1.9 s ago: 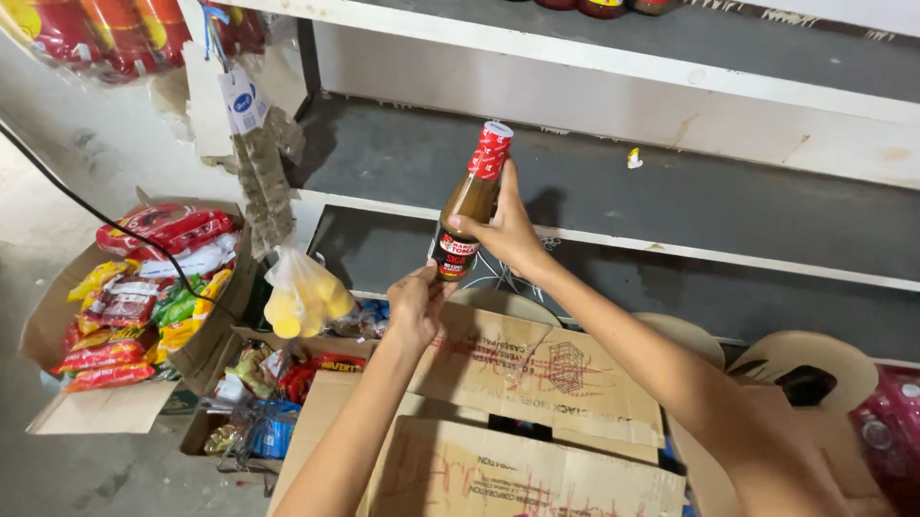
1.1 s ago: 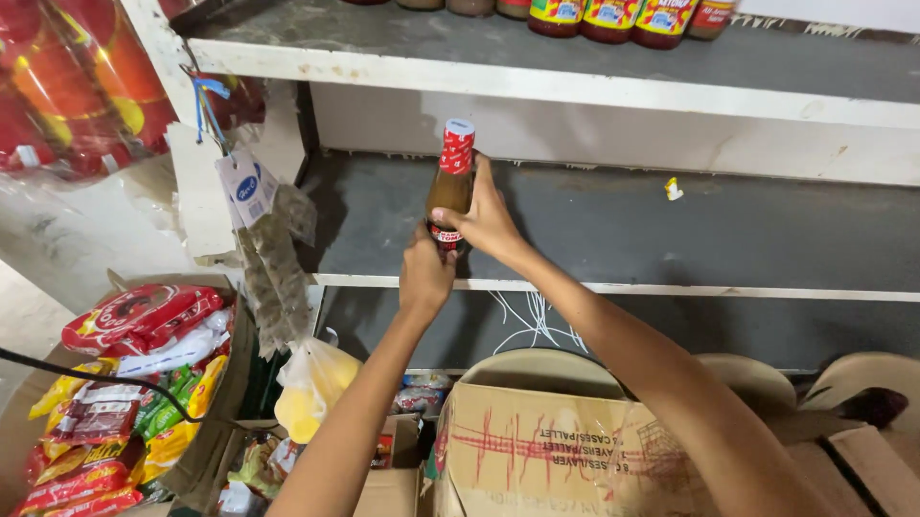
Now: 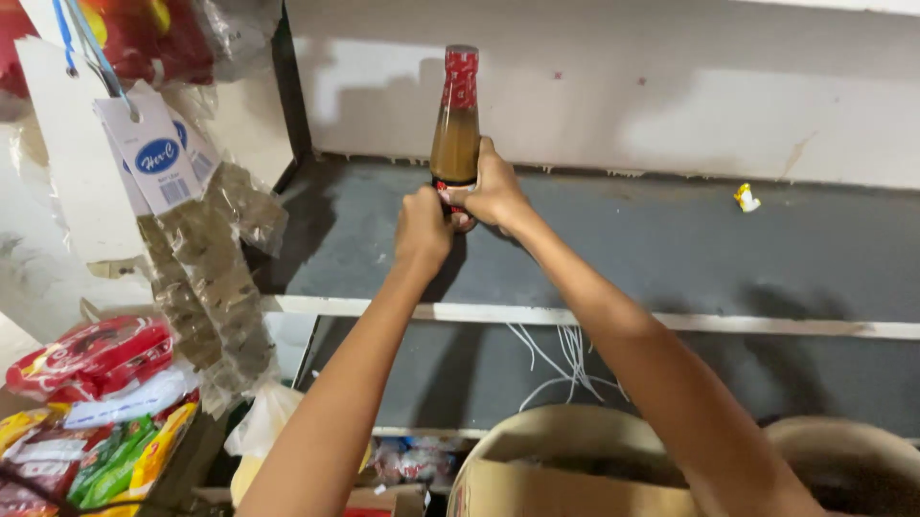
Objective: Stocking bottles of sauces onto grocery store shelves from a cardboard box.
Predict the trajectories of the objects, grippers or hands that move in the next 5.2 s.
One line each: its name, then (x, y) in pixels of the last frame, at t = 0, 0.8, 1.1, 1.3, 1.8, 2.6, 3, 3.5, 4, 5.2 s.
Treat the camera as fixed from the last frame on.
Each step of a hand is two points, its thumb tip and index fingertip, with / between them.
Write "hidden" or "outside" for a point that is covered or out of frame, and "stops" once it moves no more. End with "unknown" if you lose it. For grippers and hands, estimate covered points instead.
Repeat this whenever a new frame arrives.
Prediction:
brown sauce bottle with red neck seal: (456, 141) (438, 115) stops
left hand: (466, 219)/(443, 212) (444, 186)/(422, 179) (435, 192)/(421, 182) (436, 193)/(421, 183) (435, 195)/(419, 178) (425, 208)/(413, 175) (438, 254)/(453, 239) (690, 136)/(636, 160) outside outside
right hand: (441, 195)/(467, 151) (430, 166)/(453, 130) (431, 162)/(455, 126) (430, 163)/(454, 126) (428, 163)/(456, 128) (437, 152)/(461, 112) (480, 243)/(478, 219) (796, 105)/(754, 63) outside outside

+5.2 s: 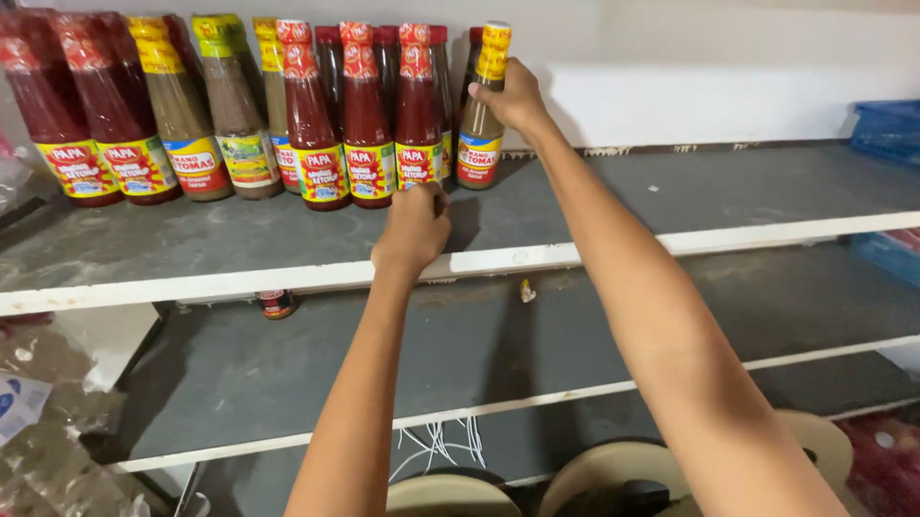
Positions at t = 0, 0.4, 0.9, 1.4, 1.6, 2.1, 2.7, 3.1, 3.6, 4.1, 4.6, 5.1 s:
Mang Tomas bottle with yellow neck seal: (482, 115) (517, 123) (382, 286) (163, 445) (140, 419) (158, 418) (159, 415) (163, 405) (80, 441) outside stops
left hand: (445, 206)/(446, 200) (496, 207)/(455, 143) (445, 374)/(367, 297) (229, 498)/(178, 449) (197, 470)/(129, 420) (185, 445)/(147, 410) (197, 442)/(157, 405) (204, 447)/(168, 413) (124, 470)/(68, 434) (86, 432)/(42, 396) outside (57, 205)/(14, 176)
right hand: (473, 88)/(497, 72) (508, 113)/(532, 68) (355, 270)/(369, 167) (119, 474)/(129, 368) (116, 431)/(141, 344) (135, 411)/(152, 344) (128, 412)/(146, 348) (134, 409)/(161, 355) (166, 439)/(170, 388) (142, 459)/(117, 424) (71, 258)/(47, 232) (71, 73)/(75, 12)

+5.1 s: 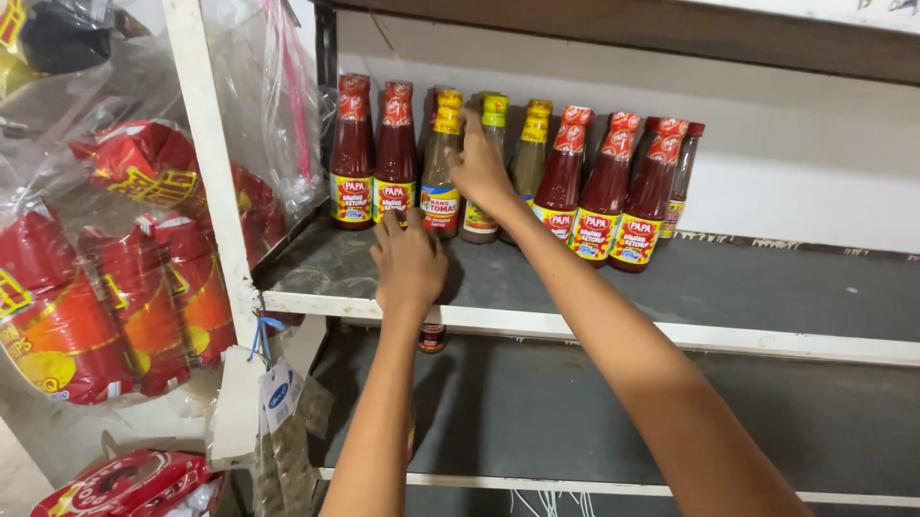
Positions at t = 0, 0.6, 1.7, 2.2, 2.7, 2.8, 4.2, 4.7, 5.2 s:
Mang Tomas bottle with yellow neck seal: (430, 457) (430, 457) (430, 457) (430, 457) (430, 457) (430, 457) (416, 402) (381, 388) (375, 396)
Mang Tomas bottle with yellow neck seal: (441, 168) (445, 170) (525, 222) (535, 386) (481, 419) (476, 418) (455, 388) (423, 383) (417, 387)
left hand: (433, 243)/(413, 220) (433, 245)/(418, 230) (534, 300)/(491, 252) (540, 473)/(499, 410) (476, 473)/(452, 442) (469, 478)/(446, 444) (430, 444)/(396, 404) (395, 428)/(365, 393) (388, 464)/(348, 426)
right hand: (447, 153)/(461, 116) (436, 123)/(463, 118) (541, 147)/(537, 145) (536, 343)/(526, 322) (480, 410)/(489, 380) (478, 407)/(486, 378) (462, 442)/(480, 390) (430, 434)/(451, 382) (430, 458)/(443, 404)

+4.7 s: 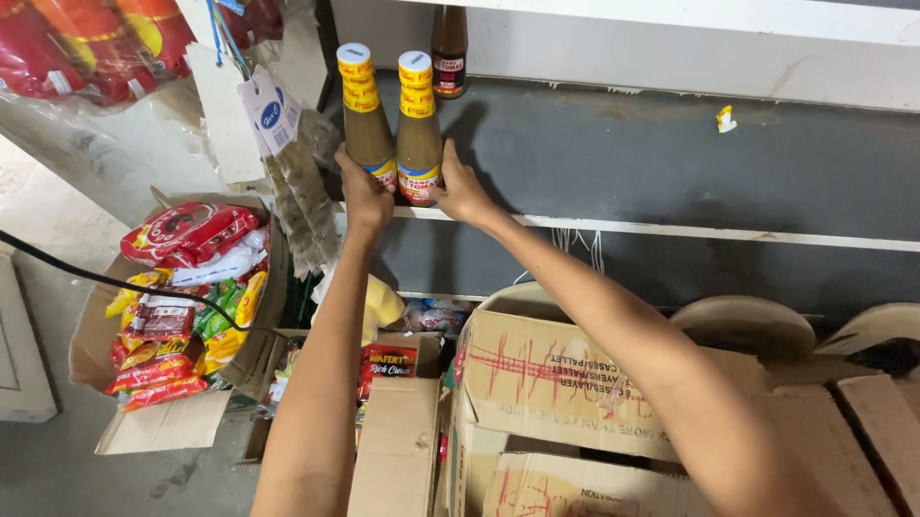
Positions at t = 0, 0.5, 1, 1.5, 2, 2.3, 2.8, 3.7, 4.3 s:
Mang Tomas bottle with yellow neck seal: (367, 129) (358, 135) (355, 146) stops
left hand: (389, 182)/(351, 140) (382, 212)/(332, 169) (425, 110)/(420, 41) outside outside outside outside outside outside
right hand: (427, 189)/(451, 134) (426, 210)/(441, 156) (453, 111)/(445, 95) outside outside outside outside outside outside

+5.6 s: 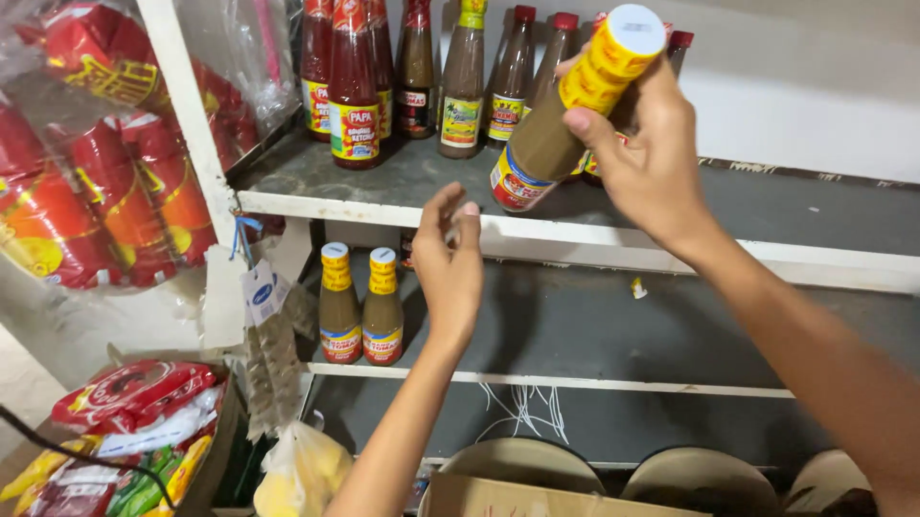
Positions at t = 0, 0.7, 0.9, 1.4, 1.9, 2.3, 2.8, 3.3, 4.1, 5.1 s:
Mang Tomas bottle with yellow neck seal: (561, 122) (449, 339) (440, 323) (437, 307) (434, 311) (431, 305) (434, 303) (430, 296) stops
gray-brown sauce bottle with yellow-green cap: (463, 79) (463, 79) (463, 79) (463, 79) (463, 79) (463, 79) (463, 79) (463, 79) (463, 79) (483, 74)
left hand: (471, 208)/(458, 184) (424, 378)/(436, 380) (425, 374)/(428, 363) (429, 376)/(424, 352) (443, 377)/(414, 350) (458, 379)/(417, 349) (457, 378)/(420, 347) (527, 287)/(515, 250) (467, 106)/(464, 81) (434, 156)/(435, 136)
right hand: (562, 111)/(592, 51) (446, 325)/(452, 293) (436, 315)/(442, 282) (430, 293)/(439, 259) (425, 320)/(436, 281) (434, 348)/(441, 300) (436, 352)/(447, 312) (567, 304)/(551, 271) (578, 88)/(553, 78) (462, 81)/(496, 52)

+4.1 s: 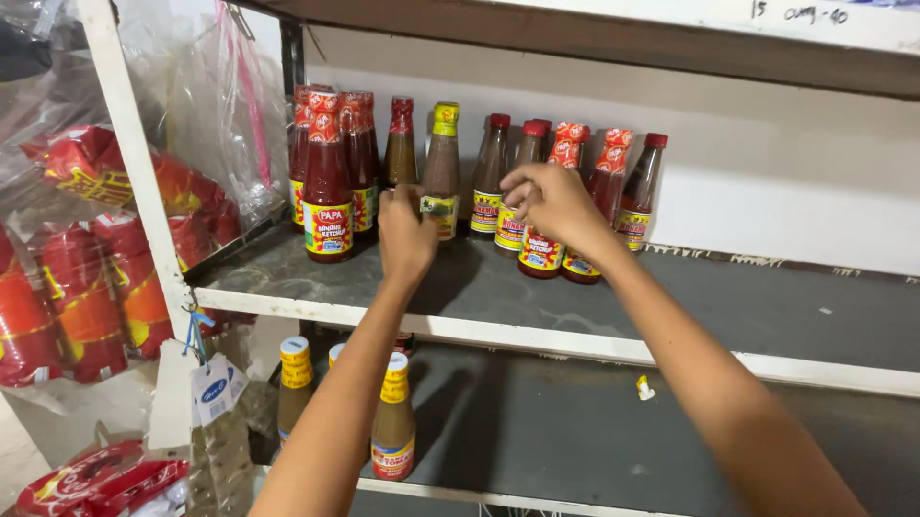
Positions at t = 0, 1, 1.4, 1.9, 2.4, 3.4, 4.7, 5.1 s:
brown sauce bottle with red neck seal: (401, 151) (401, 151) (401, 151) (387, 185) (386, 170) (409, 197) (471, 427) (461, 411)
left hand: (424, 213)/(419, 191) (404, 256)/(406, 236) (403, 259)/(403, 245) (419, 246)/(415, 231) (414, 253)/(418, 247) (399, 284)/(373, 217) (426, 494)/(434, 480) (419, 497)/(430, 491)
right hand: (530, 197)/(507, 188) (428, 187)/(462, 161) (389, 148)/(399, 117) (373, 138)/(373, 96) (373, 125)/(378, 97) (384, 151)/(400, 94) (467, 419)/(476, 384) (452, 392)/(460, 362)

